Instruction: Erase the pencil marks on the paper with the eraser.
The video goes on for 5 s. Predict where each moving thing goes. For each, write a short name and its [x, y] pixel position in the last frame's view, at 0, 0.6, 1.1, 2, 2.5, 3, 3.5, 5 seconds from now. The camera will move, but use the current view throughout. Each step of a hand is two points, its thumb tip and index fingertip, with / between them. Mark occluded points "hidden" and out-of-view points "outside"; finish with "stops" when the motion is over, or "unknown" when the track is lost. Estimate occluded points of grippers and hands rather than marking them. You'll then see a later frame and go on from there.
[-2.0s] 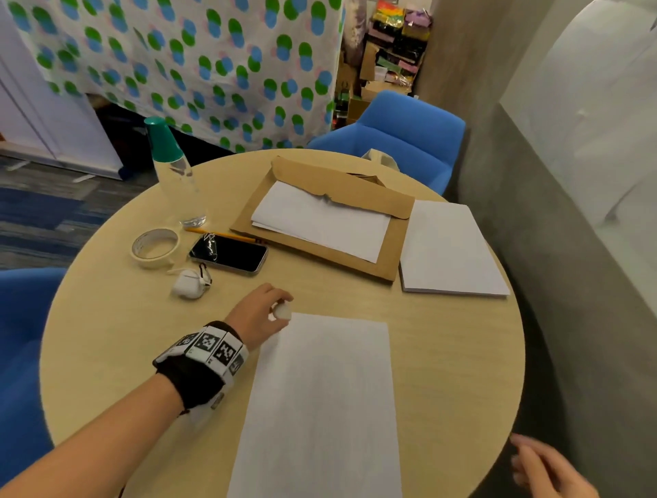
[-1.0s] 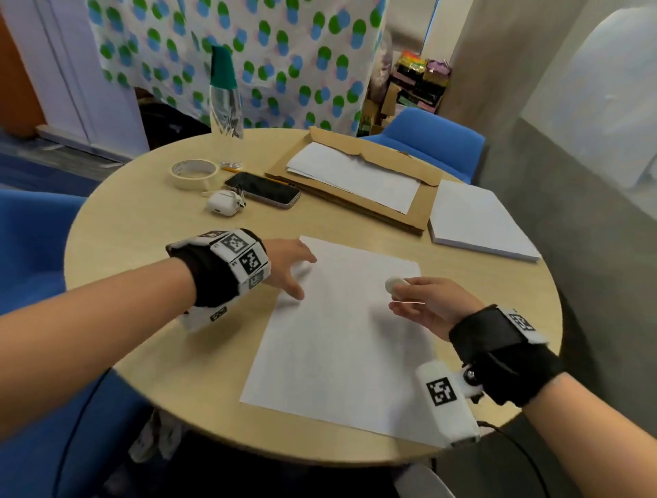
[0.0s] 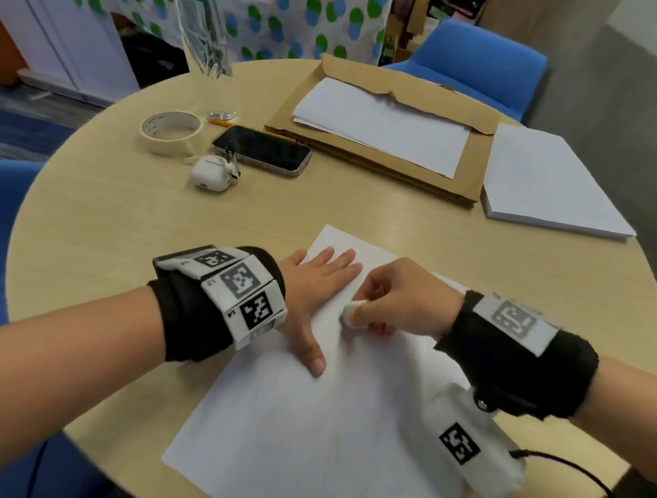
small white eraser: [354, 313] [362, 303] [379, 280] [390, 290] [368, 330] [396, 282] [368, 306] [395, 288]
white paper sheet with pencil marks: [331, 385] [332, 379] [337, 376] [345, 382] [327, 374] [327, 371] [329, 372] [324, 376]
left hand: [318, 369]/[361, 257] [319, 367]/[360, 254] [340, 370]/[371, 259] [352, 376]/[379, 259] [323, 370]/[379, 264] [334, 370]/[380, 263] stops
right hand: [348, 319]/[355, 315] [358, 309]/[367, 307] [371, 286]/[378, 281] [382, 294]/[391, 295] [360, 339]/[374, 342] [389, 285]/[398, 286] [358, 314]/[368, 319] [382, 292]/[391, 290]

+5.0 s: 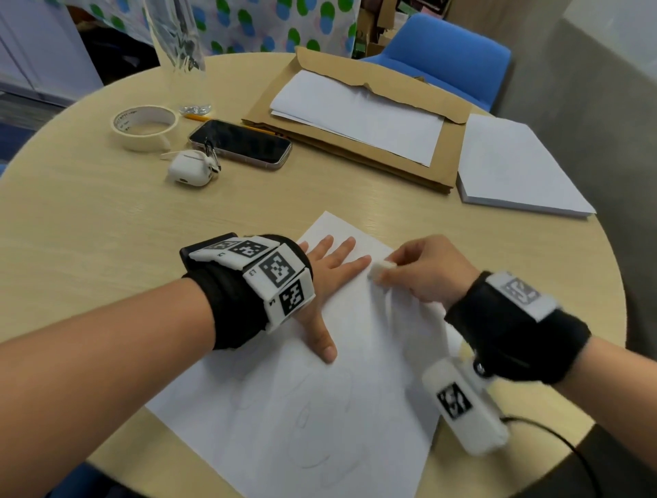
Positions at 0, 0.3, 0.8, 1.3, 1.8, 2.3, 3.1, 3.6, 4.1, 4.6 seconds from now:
small white eraser: [381, 271] [381, 274] [389, 277] [349, 310] [367, 279] [374, 273] [378, 295] [371, 317] [409, 275] [419, 274]
right hand: [369, 275]/[377, 273] [373, 275]/[379, 275] [376, 282]/[384, 282] [341, 315]/[350, 314] [363, 276]/[371, 281] [364, 273]/[375, 275] [369, 299]/[381, 301] [369, 319]/[380, 323] [408, 269]/[410, 277] [418, 278]/[424, 281]

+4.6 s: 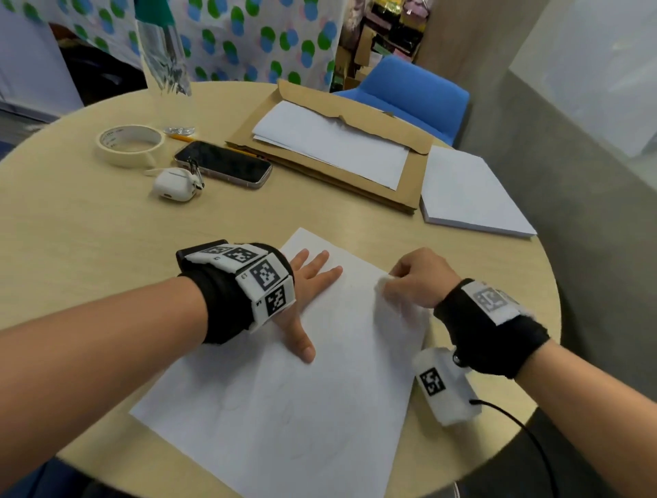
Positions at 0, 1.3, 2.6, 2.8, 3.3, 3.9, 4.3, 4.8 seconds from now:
small white eraser: [385, 284] [335, 324] [353, 305] [336, 324] [330, 337] [356, 319] [360, 320] [388, 303]
white paper sheet with pencil marks: [293, 365] [270, 342] [273, 345] [274, 345] [275, 349] [275, 349] [276, 348] [284, 350]
left hand: [304, 360]/[337, 264] [310, 359]/[355, 266] [310, 359]/[355, 267] [310, 361]/[354, 267] [312, 366]/[352, 267] [317, 364]/[352, 267] [320, 364]/[352, 267] [329, 366]/[369, 286]
right hand: [384, 288]/[389, 291] [330, 325]/[342, 329] [346, 303]/[352, 305] [330, 321]/[332, 323] [322, 336]/[326, 335] [355, 314]/[353, 317] [356, 317]/[355, 319] [380, 304]/[384, 303]

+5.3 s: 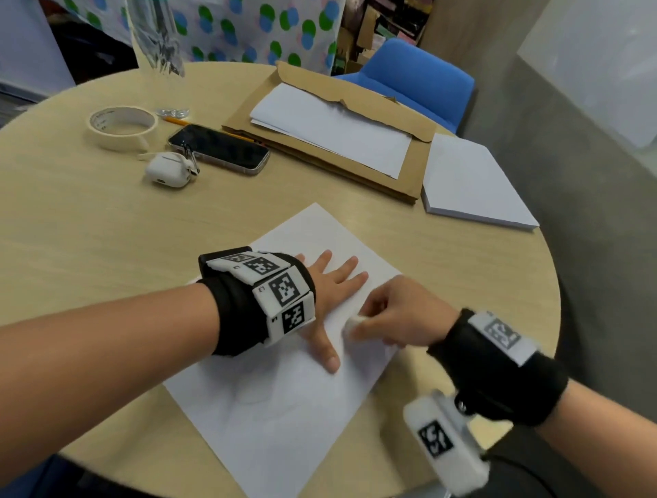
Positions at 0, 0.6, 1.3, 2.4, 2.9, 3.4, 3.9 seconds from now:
small white eraser: [354, 327] [377, 298] [368, 308] [338, 336] [349, 322] [328, 329] [329, 337]
left hand: [332, 368]/[365, 268] [330, 371]/[365, 268] [329, 372]/[364, 268] [313, 361]/[358, 267] [311, 365]/[358, 267] stops
right hand: [350, 329]/[362, 329] [371, 297]/[382, 302] [361, 306]/[372, 309] [330, 344]/[346, 354] [344, 323]/[359, 332] [321, 338]/[344, 337] [321, 338]/[349, 338]

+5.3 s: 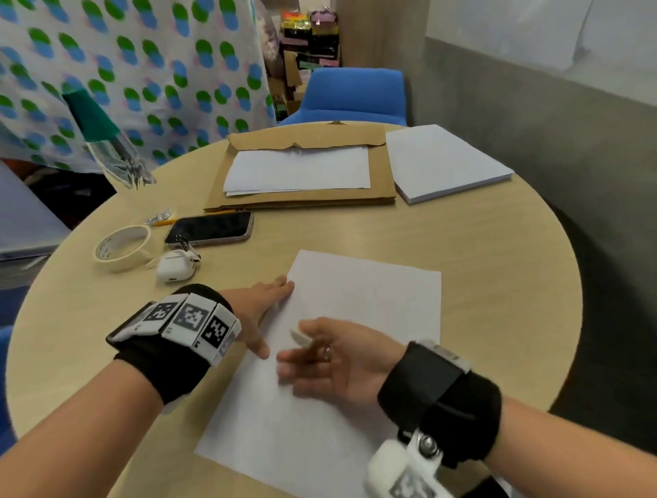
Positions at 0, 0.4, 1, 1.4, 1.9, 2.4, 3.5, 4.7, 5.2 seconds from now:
small white eraser: [301, 336] [358, 265] [305, 301] [397, 253] [444, 241] [465, 223] [331, 334] [345, 351] [343, 346]
left hand: [267, 354]/[290, 277] [267, 352]/[291, 278] [267, 356]/[289, 279] [266, 354]/[290, 279] [266, 354]/[290, 278] [281, 352]/[294, 277] [323, 363]/[336, 271] [321, 369]/[336, 270] [321, 369]/[335, 271]
right hand: [294, 326]/[292, 344] [353, 256]/[350, 264] [303, 292]/[295, 303] [395, 246]/[385, 253] [442, 235]/[431, 239] [461, 221]/[457, 228] [331, 338]/[341, 335] [339, 358]/[351, 357] [341, 350]/[354, 348]

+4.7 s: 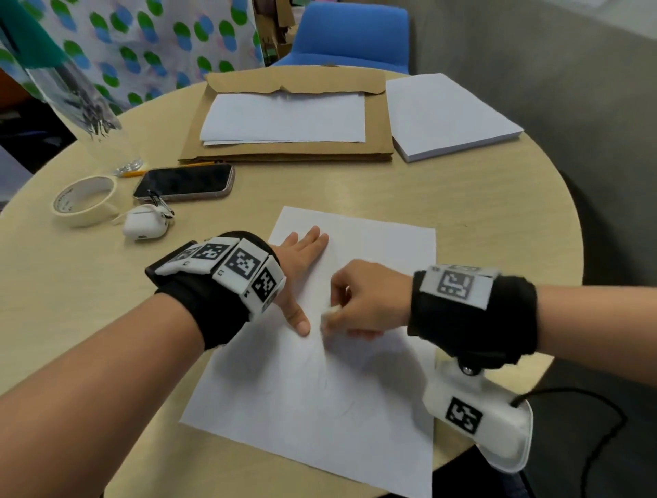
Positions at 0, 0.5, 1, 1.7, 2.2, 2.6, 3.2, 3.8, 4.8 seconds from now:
small white eraser: [330, 318] [328, 313] hidden hidden [385, 283] [358, 315] [348, 277] hidden hidden
white paper sheet with pencil marks: [334, 331] [332, 331] [334, 330] [328, 331] [329, 334] [329, 335] [328, 335] [333, 336] [351, 328]
left hand: [304, 336]/[324, 231] [304, 335]/[323, 233] [306, 333]/[320, 233] [307, 344]/[323, 226] [304, 336]/[342, 246] [330, 353]/[343, 245] [330, 356]/[347, 246] [334, 355]/[346, 246] [340, 342]/[352, 243]
right hand: [323, 325]/[336, 324] [326, 317]/[340, 315] [350, 298]/[367, 297] [318, 318]/[338, 304] [377, 289]/[385, 282] [346, 323]/[350, 313] [336, 281]/[339, 275] [369, 311]/[382, 303] [350, 302]/[362, 305]

